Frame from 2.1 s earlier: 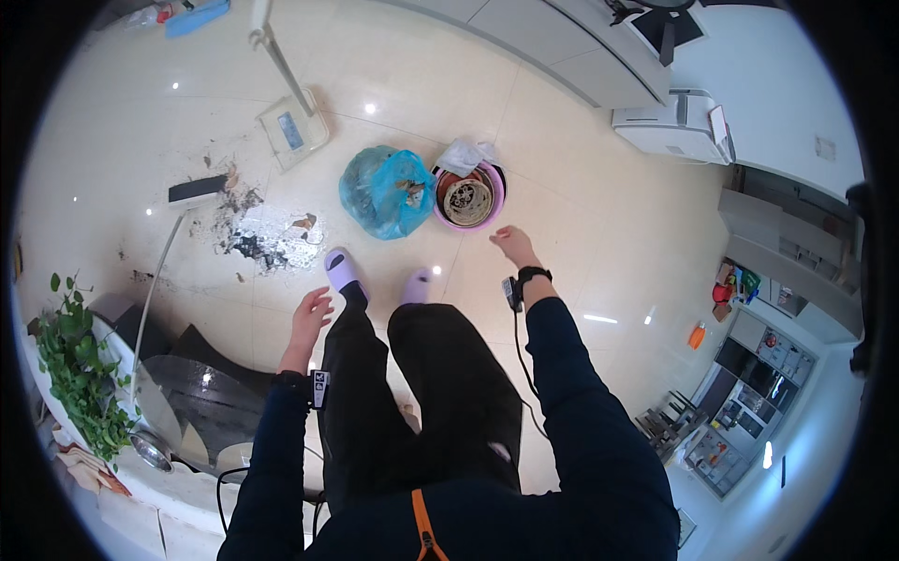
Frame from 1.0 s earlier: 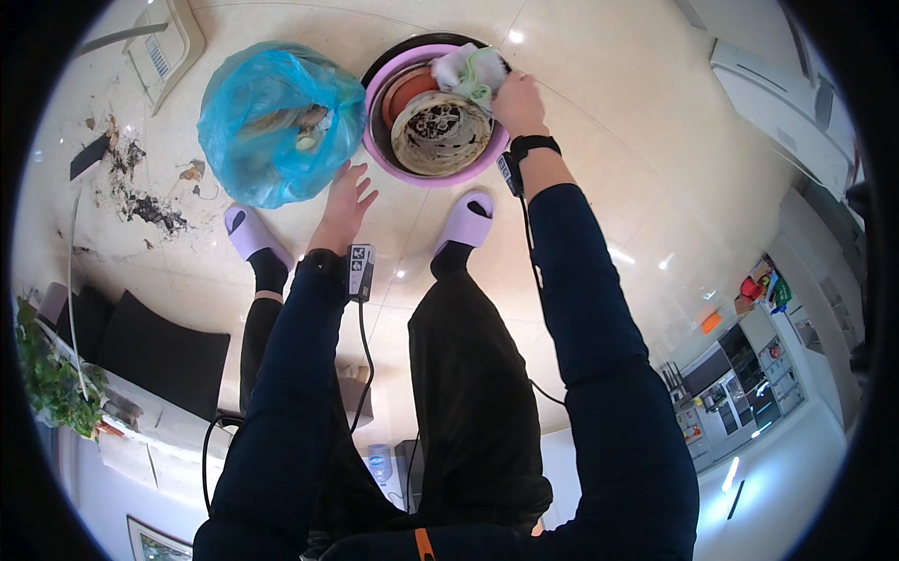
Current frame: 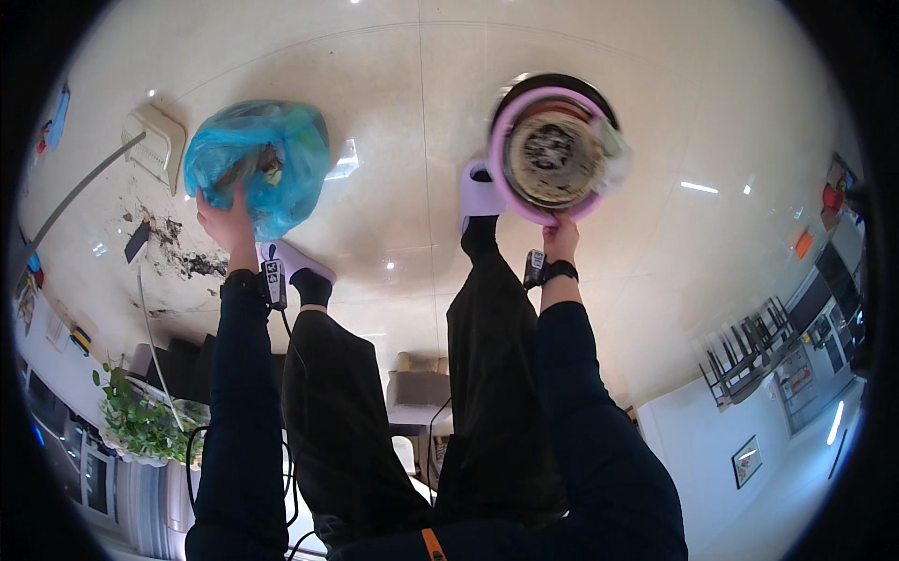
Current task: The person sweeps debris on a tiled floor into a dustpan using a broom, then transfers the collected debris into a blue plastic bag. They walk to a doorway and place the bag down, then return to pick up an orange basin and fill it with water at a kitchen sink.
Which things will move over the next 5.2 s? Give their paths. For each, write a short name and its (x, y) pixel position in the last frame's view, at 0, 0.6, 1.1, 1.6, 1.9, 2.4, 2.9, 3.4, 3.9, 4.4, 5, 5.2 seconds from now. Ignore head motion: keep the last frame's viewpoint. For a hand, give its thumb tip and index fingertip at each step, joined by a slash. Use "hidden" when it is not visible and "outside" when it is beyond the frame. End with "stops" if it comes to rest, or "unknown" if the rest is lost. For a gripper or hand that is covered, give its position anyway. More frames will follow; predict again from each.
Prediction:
blue plastic bag: (258, 165) (253, 161) (242, 171) (302, 184) (552, 195) (564, 147) (306, 364) stops
stack of pink basin and flowerpots: (552, 149) (607, 215) (604, 227) (604, 227) (604, 227) (604, 227) (604, 227) hidden hidden hidden hidden hidden
white and green cloth: (610, 154) (601, 257) (599, 261) (599, 261) (599, 261) (599, 261) hidden hidden hidden hidden hidden hidden
long-handled broom: (142, 297) (142, 297) (142, 297) (142, 297) (142, 297) (142, 297) (142, 297) (142, 297) (142, 297) (180, 310) (149, 385) (141, 364)
left hand: (236, 182)/(199, 187) (184, 195)/(184, 195) (172, 249)/(181, 242) (259, 318)/(246, 302) (565, 284)/(553, 275) (437, 270)/(437, 249) (185, 389)/(184, 385) (198, 413)/(190, 415) (189, 412)/(182, 409) (191, 414)/(188, 412) (169, 488)/(171, 490) (159, 504)/(159, 494)
right hand: (558, 212)/(561, 211) (576, 231)/(559, 226) (416, 218)/(413, 167) (435, 283)/(439, 268) (631, 266)/(633, 254) (603, 218)/(599, 209) (145, 166)/(146, 150) unknown

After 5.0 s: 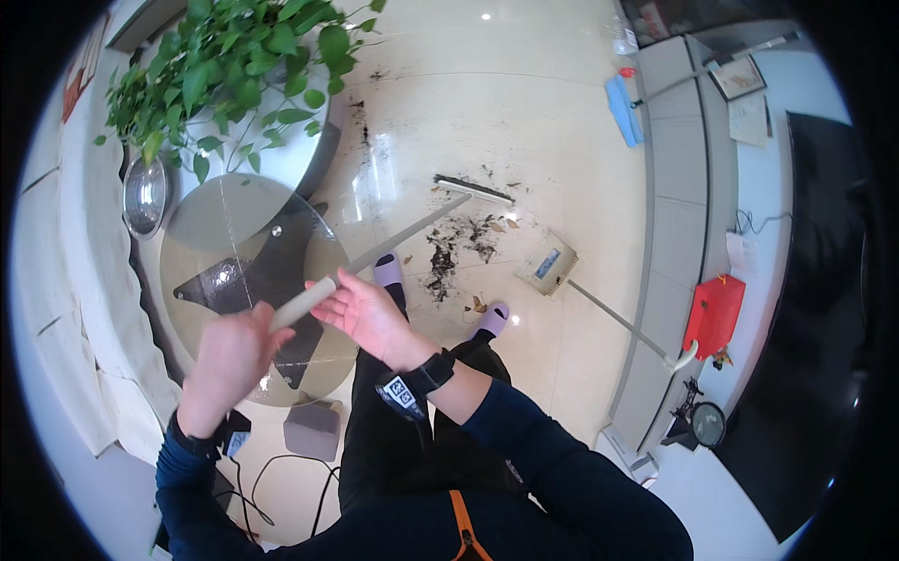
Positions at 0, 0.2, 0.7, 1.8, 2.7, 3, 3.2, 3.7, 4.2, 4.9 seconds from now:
long-handled broom: (400, 237) (439, 244) (639, 260) (619, 313) (592, 330) (591, 327) (604, 321) (545, 283) (536, 275) (544, 227)
long-handled beige dustpan: (546, 262) (546, 262) (546, 262) (514, 231) (406, 291) stops
left hand: (287, 336)/(262, 328) (377, 408)/(359, 377) (622, 383)/(620, 389) (533, 393)/(524, 389) (384, 421)/(370, 410) (384, 420)/(377, 408) (390, 418)/(384, 408) (388, 426)/(382, 419) stops
right hand: (346, 267)/(323, 279) (408, 301)/(397, 306) (700, 352)/(690, 349) (657, 373)/(654, 383) (614, 389)/(616, 398) (602, 387)/(601, 394) (607, 374)/(603, 381) (541, 341)/(536, 346) (580, 367)/(576, 345) (570, 299)/(572, 273)

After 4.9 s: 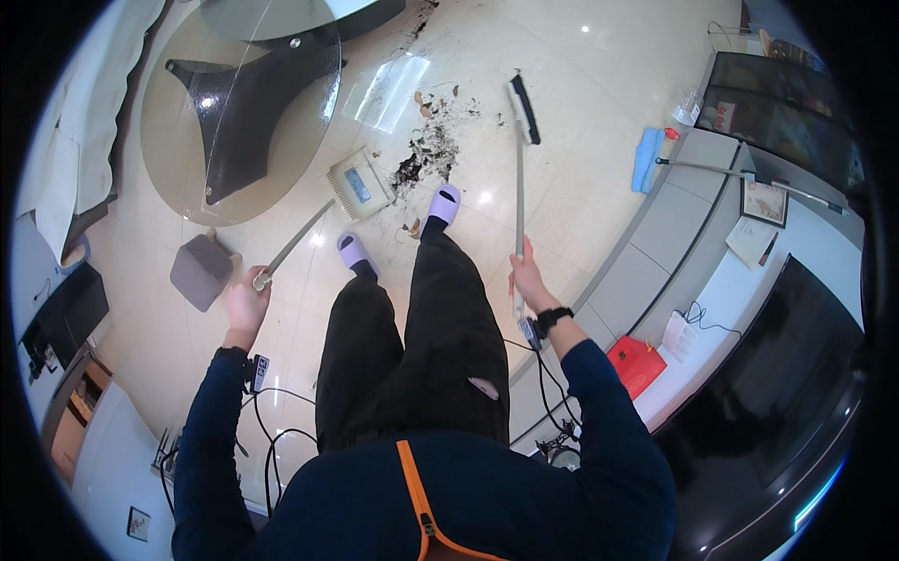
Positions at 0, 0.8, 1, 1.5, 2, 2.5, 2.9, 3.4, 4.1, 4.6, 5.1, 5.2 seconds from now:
long-handled broom: (520, 196) (525, 71) (492, 24) (472, 140) (524, 67) (522, 38) (497, 197) (462, 62) (458, 250) (529, 251) (490, 281) (482, 276)
long-handled beige dustpan: (358, 185) (353, 180) (352, 177) (349, 178) (355, 183) (336, 197) (327, 211) (311, 216) (288, 250) (284, 254) (298, 255) (300, 255)
left hand: (267, 284)/(265, 271) (267, 281)/(266, 270) (266, 281)/(264, 269) (271, 290)/(269, 275) (276, 297)/(269, 283) (268, 316)/(261, 306) (258, 322)/(253, 313) (257, 322)/(251, 312) (258, 317)/(253, 309) (253, 309)/(251, 300) stops
right hand: (512, 256)/(526, 237) (524, 113)/(534, 97) (491, 54)/(502, 44) (506, 209)/(508, 181) (552, 141)/(556, 120) (532, 84)/(539, 73) (540, 280)/(543, 261) (488, 114)/(492, 100) (519, 318)/(518, 293) (531, 310)/(541, 297) (502, 363)/(511, 343) (501, 367)/(507, 345)

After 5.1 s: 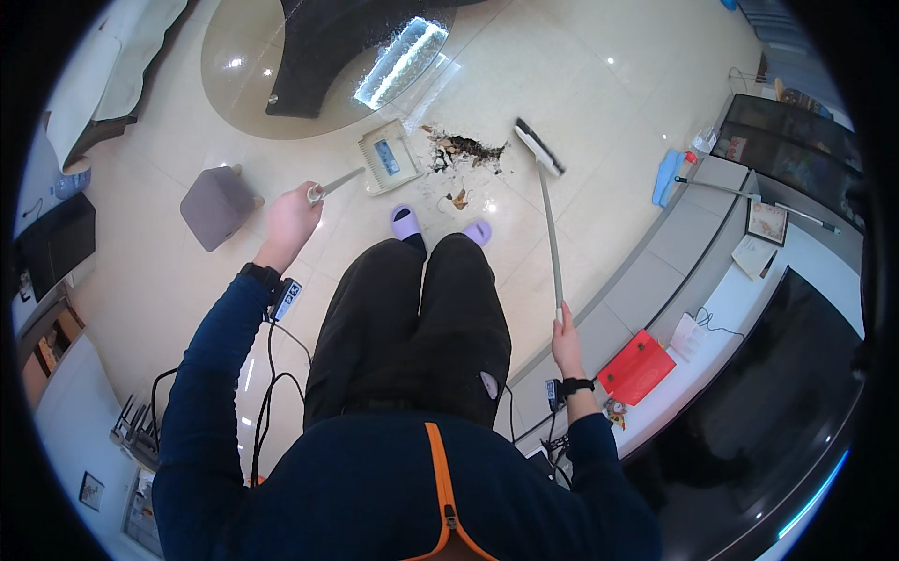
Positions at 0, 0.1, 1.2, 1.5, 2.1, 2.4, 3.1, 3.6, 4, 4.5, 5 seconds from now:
long-handled broom: (552, 238) (550, 228) (522, 276) (516, 310) (504, 331) (532, 308) (491, 282) (513, 254) (484, 276) (592, 243) (569, 155)
long-handled beige dustpan: (388, 157) (390, 157) (408, 182) (405, 188) (399, 193) (415, 198) (439, 200) (435, 199) (428, 197) (417, 192) (409, 175)
left hand: (318, 203)/(317, 193) (319, 202)/(318, 192) (325, 208)/(323, 197) (325, 207)/(320, 196) (324, 210)/(319, 197) (336, 218)/(331, 204) (378, 205)/(370, 190) (380, 203)/(373, 191) (372, 202)/(367, 192) (314, 221)/(311, 208) (318, 197)/(316, 190)
right hand: (556, 321)/(565, 303) (558, 322)/(566, 300) (540, 360)/(546, 339) (538, 391)/(543, 371) (532, 411)/(535, 392) (536, 391)/(546, 373) (510, 364)/(517, 341) (520, 326)/(525, 307) (518, 360)/(518, 340) (588, 299)/(592, 287) (549, 187)/(559, 180)

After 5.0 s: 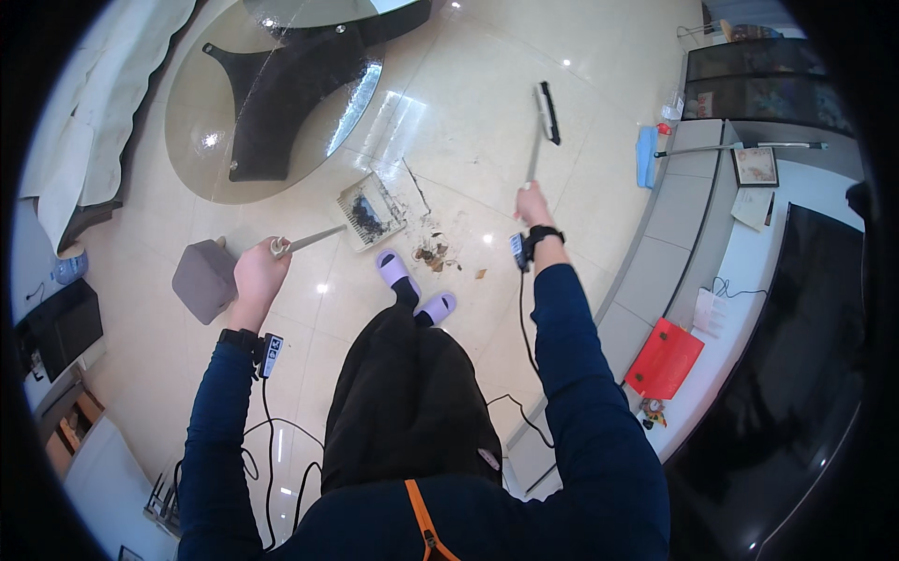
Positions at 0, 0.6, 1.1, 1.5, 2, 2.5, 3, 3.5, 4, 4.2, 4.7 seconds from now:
long-handled broom: (535, 154) (430, 242) (413, 123) (435, 224) (567, 317) (579, 318) (555, 202) (467, 172) (509, 317) (538, 310) (483, 336)
long-handled beige dustpan: (371, 212) (349, 199) (360, 200) (365, 210) (394, 214) (409, 221) (407, 217) (399, 216) (388, 226) (388, 232) (385, 243)
left hand: (286, 252)/(283, 245) (289, 257)/(287, 249) (290, 274)/(289, 266) (290, 272)/(289, 265) (286, 272)/(283, 261) (286, 274)/(283, 264) (282, 274)/(279, 264) (283, 273)/(279, 265) (284, 267)/(279, 259) stops
right hand: (523, 192)/(533, 183) (480, 336)/(484, 308) (438, 194)/(441, 171) (503, 302)/(494, 274) (547, 389)/(551, 378) (564, 325)/(568, 326) (505, 204)/(525, 207) (452, 248)/(464, 216) (543, 414)/(543, 379) (551, 394)/(560, 369) (490, 406)/(497, 387)

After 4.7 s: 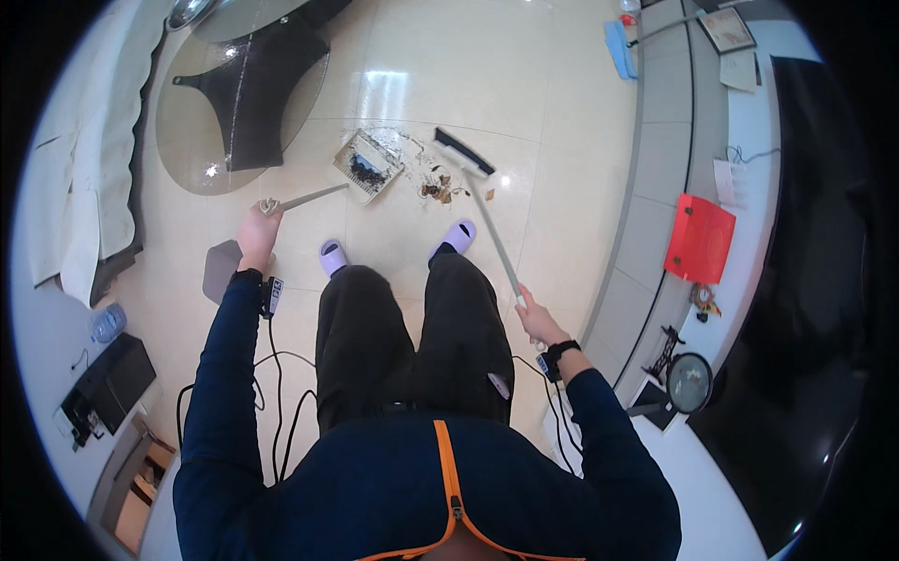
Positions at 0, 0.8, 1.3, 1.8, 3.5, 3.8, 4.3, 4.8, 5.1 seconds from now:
long-handled broom: (493, 234) (481, 361) (420, 285) (350, 267) (396, 245) (414, 273) (329, 321) (389, 274) (355, 291)
long-handled beige dustpan: (368, 164) (336, 199) (319, 222) (286, 237) (256, 257) (267, 254) (287, 247) (313, 248) (313, 256)
left hand: (279, 209)/(271, 205) (262, 236)/(259, 225) (233, 277)/(233, 265) (218, 290)/(215, 278) (214, 296)/(213, 291) (223, 283)/(221, 276) (228, 269)/(225, 262) (224, 261)/(222, 250) (222, 265)/(219, 254)
right hand: (519, 306)/(523, 286) (473, 374)/(472, 375) (381, 335)/(409, 318) (356, 355)/(370, 324) (472, 310)/(452, 283) (450, 358)/(453, 331) (361, 382)/(364, 357) (382, 335)/(394, 312) (353, 356)/(364, 327)

